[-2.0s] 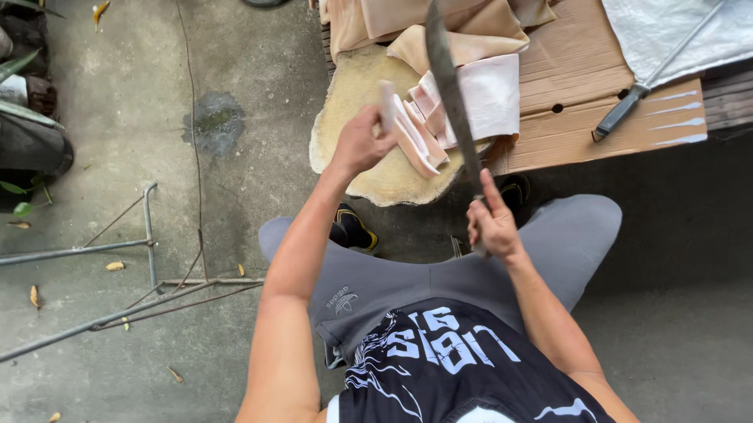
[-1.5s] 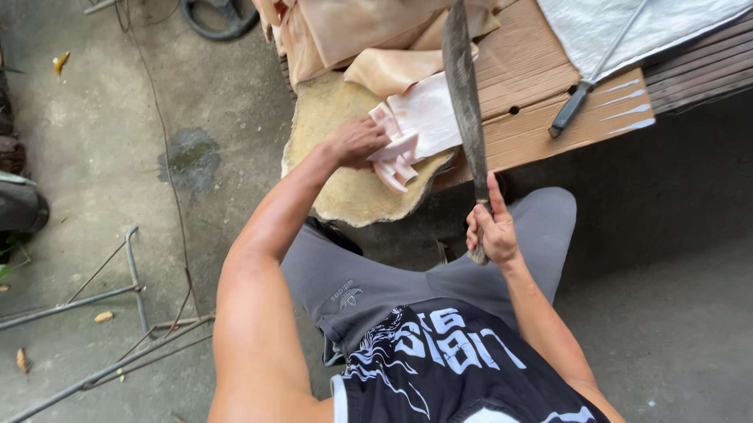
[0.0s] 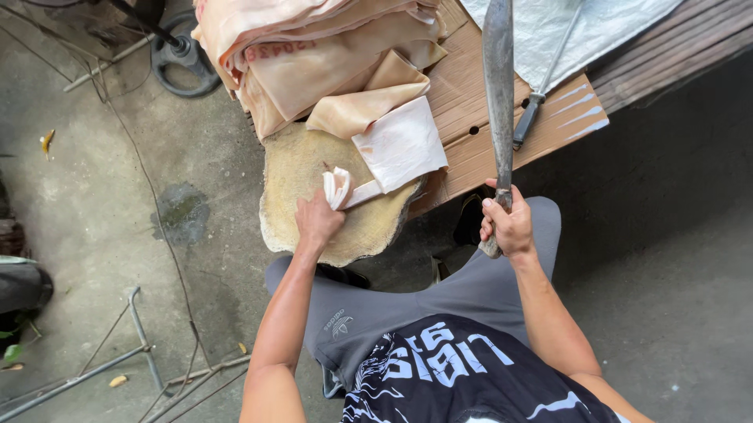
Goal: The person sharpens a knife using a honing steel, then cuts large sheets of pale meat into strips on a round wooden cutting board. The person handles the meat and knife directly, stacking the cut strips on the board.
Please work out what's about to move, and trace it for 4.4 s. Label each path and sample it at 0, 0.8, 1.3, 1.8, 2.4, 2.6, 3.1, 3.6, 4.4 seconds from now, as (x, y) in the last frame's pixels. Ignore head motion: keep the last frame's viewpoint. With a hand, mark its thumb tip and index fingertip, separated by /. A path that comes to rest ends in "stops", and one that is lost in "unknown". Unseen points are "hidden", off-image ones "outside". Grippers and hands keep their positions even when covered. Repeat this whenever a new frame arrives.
large machete-like knife: (501, 123) (560, 118) (565, 103) (487, 116) (466, 131) (451, 133) (402, 170) (382, 167) (346, 174)
bunch of pale meat strips: (341, 189) (437, 102) (545, 7) stops
short rectangular sheet of pale meat: (400, 143) (400, 143) (400, 143) (397, 139) (373, 158) (312, 196) (327, 195) (332, 199) (323, 206)
left hand: (336, 213)/(327, 191) (444, 101)/(446, 98) (422, 123)/(421, 114) (397, 139)/(356, 148) (364, 134)/(369, 120) (276, 156)/(277, 145) (318, 199)/(279, 181) (308, 203)/(304, 199) (296, 216)/(300, 206)
right hand: (484, 200)/(486, 182) (523, 205)/(529, 183) (537, 192)/(539, 171) (481, 199)/(481, 179) (467, 208)/(465, 189) (458, 212)/(456, 192) (422, 231)/(423, 202) (414, 231)/(417, 195) (393, 235)/(383, 208)

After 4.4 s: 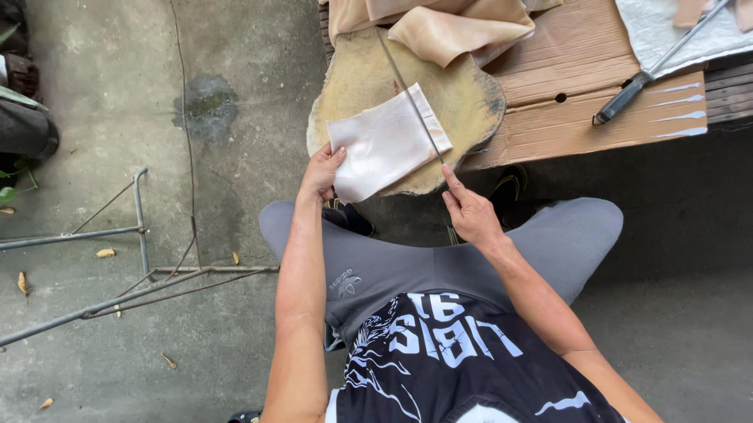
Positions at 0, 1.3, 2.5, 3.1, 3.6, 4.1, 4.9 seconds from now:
large machete-like knife: (420, 118) (418, 116) (475, 103) (444, 113) (407, 113) (415, 135) (425, 124)
short rectangular sheet of pale meat: (386, 143) (404, 182) (384, 147) (386, 152) (387, 147) (388, 147) (379, 142)
left hand: (345, 148)/(351, 140) (380, 179)/(386, 165) (349, 151)/(353, 140) (357, 151)/(363, 143) (358, 142)/(363, 132) (359, 140)/(363, 129) (351, 139)/(349, 134)
right hand: (444, 195)/(445, 164) (435, 188)/(440, 156) (469, 219)/(487, 200) (462, 197)/(468, 166) (443, 204)/(444, 169) (440, 206)/(439, 175) (449, 204)/(453, 171)

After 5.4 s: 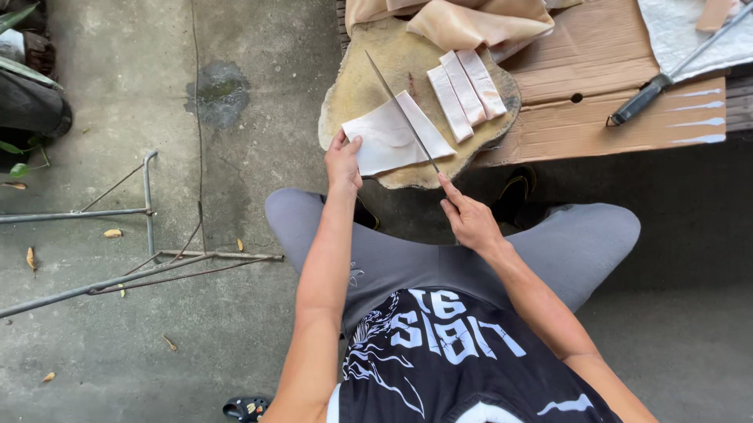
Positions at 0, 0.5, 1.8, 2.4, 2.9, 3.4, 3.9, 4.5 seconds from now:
large machete-like knife: (413, 129) (411, 125) (409, 123) (392, 118) (460, 93) (396, 131) (420, 93) (400, 147)
short rectangular sheet of pale meat: (395, 134) (397, 138) (397, 131) (391, 133) (394, 133) (390, 138) (389, 134) (389, 153)
left hand: (360, 136)/(350, 123) (358, 143)/(353, 131) (363, 132)/(362, 125) (367, 132)/(367, 129) (369, 133)/(368, 129) (366, 138)/(365, 137) (357, 142)/(359, 141) (381, 144)/(373, 137)
right hand: (443, 205)/(441, 174) (446, 205)/(443, 176) (441, 204)/(441, 173) (428, 201)/(424, 171) (457, 214)/(463, 196) (433, 201)/(430, 170) (443, 214)/(457, 187) (435, 212)/(433, 180)

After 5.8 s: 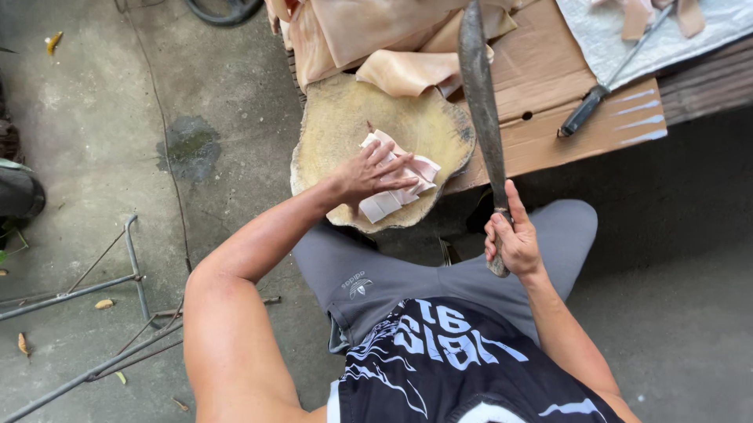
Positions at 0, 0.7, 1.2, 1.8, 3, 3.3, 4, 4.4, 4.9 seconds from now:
large machete-like knife: (486, 129) (500, 130) (630, 114) (553, 129) (410, 155) (456, 112) (411, 143) (426, 114) (406, 141)
short rectangular sheet of pale meat: (398, 179) (400, 168) (597, 10) stops
long sheet of pale meat with tan skin: (418, 68) (418, 68) (418, 68) (433, 47) (417, 150) (405, 148) (397, 145) stops
left hand: (349, 224)/(418, 182) (389, 162)/(413, 143) (575, 38)/outside (444, 10)/(445, 17) (341, 182)/(338, 172) (320, 178)/(321, 175) stops
right hand: (496, 219)/(509, 181) (501, 221)/(518, 184) (574, 221)/(616, 190) (532, 228)/(558, 193) (432, 222)/(435, 190) (471, 222)/(488, 180) (439, 213)/(439, 181) (456, 219)/(466, 189) (441, 216)/(438, 184)

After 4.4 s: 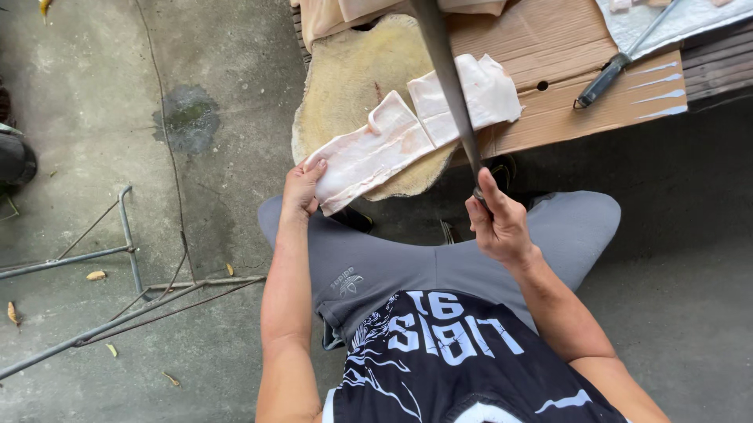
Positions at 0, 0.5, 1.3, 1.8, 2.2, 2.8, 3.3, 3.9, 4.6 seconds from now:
large machete-like knife: (453, 94) (426, 123) (421, 105) (417, 116) (394, 122) (416, 151) (399, 107) (419, 136) (391, 141)
long sheet of pale meat with tan skin: (412, 129) (416, 126) (415, 130) (413, 135) (410, 129) (407, 137) (409, 134) (350, 170) (354, 159)
left hand: (325, 163)/(326, 154) (327, 159)/(329, 151) (329, 162)/(331, 152) (338, 161)/(340, 154) (339, 159)/(339, 150) (337, 159)/(338, 151) (338, 164)/(340, 153) (332, 159)/(333, 149) (330, 147)/(345, 145)
right hand: (472, 206)/(487, 175) (454, 203)/(455, 170) (446, 209)/(452, 184) (444, 207)/(448, 174) (432, 210)/(430, 177) (443, 215)/(441, 182) (443, 221)/(444, 185) (447, 209)/(446, 176) (439, 223)/(434, 190)

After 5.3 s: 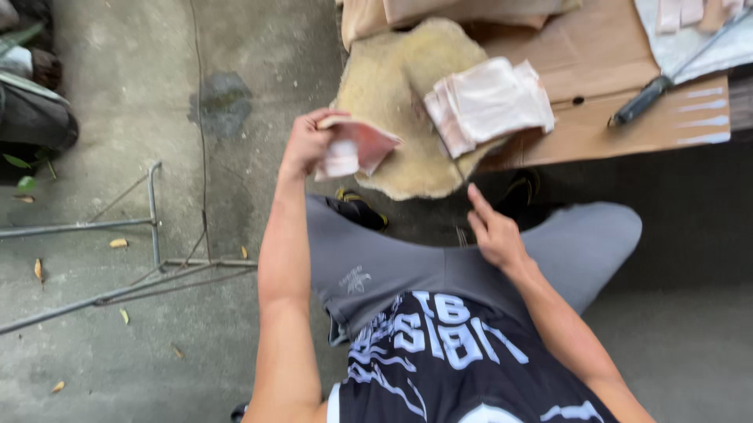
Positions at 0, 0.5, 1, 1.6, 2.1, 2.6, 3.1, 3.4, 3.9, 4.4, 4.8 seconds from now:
large machete-like knife: (438, 135) (411, 132) (466, 94) (433, 138) (438, 104) (458, 106) (428, 126) (446, 94) (422, 86) (414, 136) (400, 127)
long sheet of pale meat with tan skin: (356, 146) (388, 147) (390, 142) (395, 147) (394, 149) (393, 148) (374, 145) (403, 131) (399, 127) (389, 133) (392, 140)
left hand: (338, 130)/(350, 114) (361, 145)/(362, 131) (362, 142)/(361, 128) (369, 139)/(370, 133) (361, 148)/(362, 140) (360, 147)/(362, 139) (347, 146)/(345, 136) (385, 149)/(381, 150) (382, 151)/(377, 147) (376, 159)/(373, 154) (383, 157)/(384, 157)
right hand: (470, 214)/(472, 182) (443, 213)/(442, 182) (464, 221)/(464, 201) (462, 208)/(463, 177) (469, 232)/(486, 200) (478, 230)/(499, 204) (464, 202)/(463, 171) (473, 194)/(480, 160) (460, 206)/(464, 168) (443, 203)/(443, 172) (439, 213)/(438, 184)

